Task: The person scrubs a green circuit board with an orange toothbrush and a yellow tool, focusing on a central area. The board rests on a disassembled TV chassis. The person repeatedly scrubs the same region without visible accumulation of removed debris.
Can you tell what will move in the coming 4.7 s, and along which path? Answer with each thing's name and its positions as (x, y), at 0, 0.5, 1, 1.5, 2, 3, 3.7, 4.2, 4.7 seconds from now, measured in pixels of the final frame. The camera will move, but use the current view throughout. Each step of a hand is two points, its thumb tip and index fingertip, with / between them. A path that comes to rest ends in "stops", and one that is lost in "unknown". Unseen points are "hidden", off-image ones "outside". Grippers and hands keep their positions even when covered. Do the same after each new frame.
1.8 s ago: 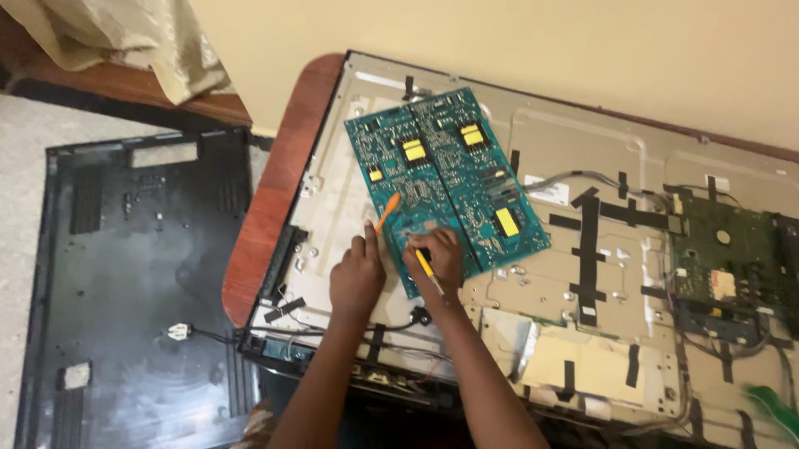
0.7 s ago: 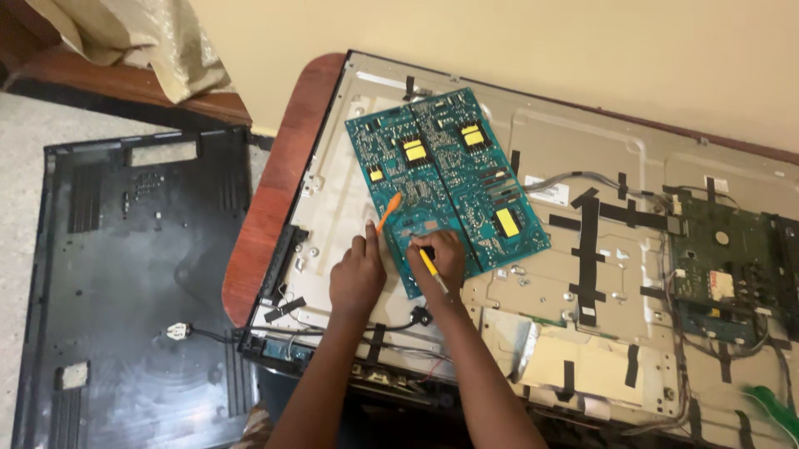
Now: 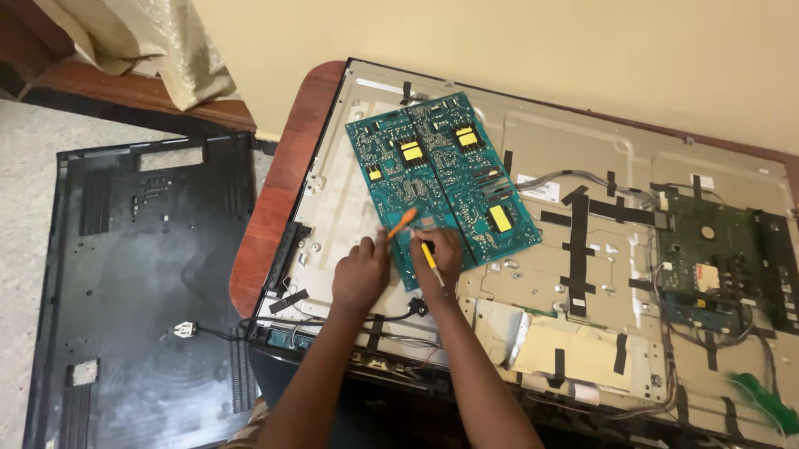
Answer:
orange toothbrush: (395, 231) (398, 243) (387, 244) (393, 245) (381, 235) (380, 226) stops
left hand: (382, 256)/(378, 233) (388, 272)/(383, 248) (377, 268)/(373, 255) (378, 272)/(375, 246) (366, 265)/(364, 236) (365, 255)/(362, 228) stops
right hand: (414, 238)/(419, 235) (419, 241)/(426, 238) (439, 242)/(440, 236) (438, 245)/(441, 231) (422, 243)/(424, 237) (419, 247)/(423, 242) stops

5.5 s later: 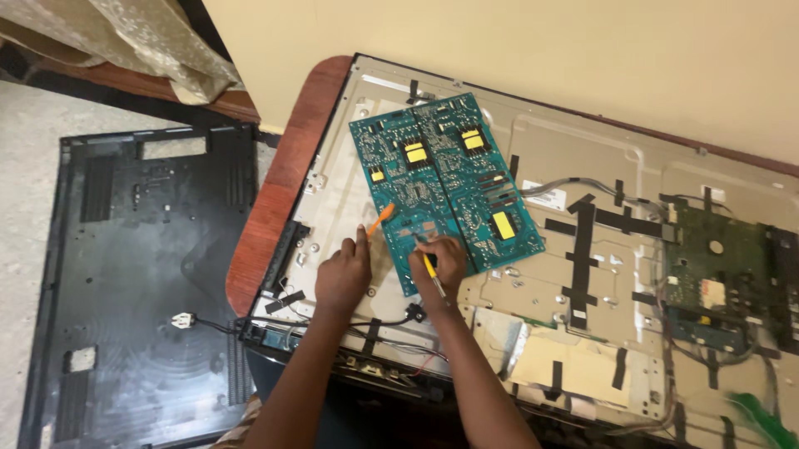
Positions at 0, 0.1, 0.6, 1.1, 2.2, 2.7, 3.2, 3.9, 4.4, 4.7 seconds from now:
orange toothbrush: (376, 224) (376, 225) (375, 222) (375, 224) (374, 223) (373, 224) (375, 226) (398, 239) (391, 233) (405, 244)
yellow-handled tool: (431, 269) (428, 269) (431, 266) (432, 268) (434, 268) (430, 268) (434, 267) (447, 263) stops
left hand: (362, 253)/(358, 228) (363, 252)/(359, 227) (360, 252)/(356, 226) (360, 250)/(356, 226) (357, 252)/(357, 226) (358, 253)/(357, 225) (359, 253)/(357, 226) (384, 272)/(387, 241) (380, 260)/(380, 235) (387, 272)/(389, 252)
right hand: (421, 252)/(424, 248) (419, 251)/(423, 248) (422, 247)/(427, 245) (422, 249)/(427, 247) (423, 246)/(428, 245) (422, 248)/(425, 244) (423, 247)/(427, 244) (435, 239)/(442, 237) stops

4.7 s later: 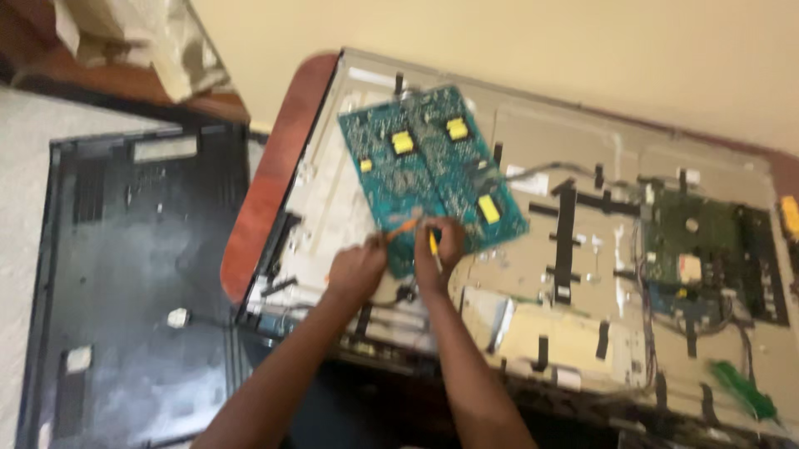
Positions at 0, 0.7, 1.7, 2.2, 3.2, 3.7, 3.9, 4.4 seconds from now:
orange toothbrush: (393, 233) (370, 207) (372, 212) (379, 231) stops
left hand: (377, 260)/(378, 241) (357, 240)/(354, 210) (356, 245)/(358, 214) (363, 263)/(366, 235) stops
right hand: (424, 227)/(429, 227) (412, 231)/(413, 223) (410, 235)/(412, 230) (417, 229)/(420, 225) (412, 233)/(413, 232) (413, 229)/(416, 225) (409, 235)/(411, 233) (412, 230)/(416, 228)

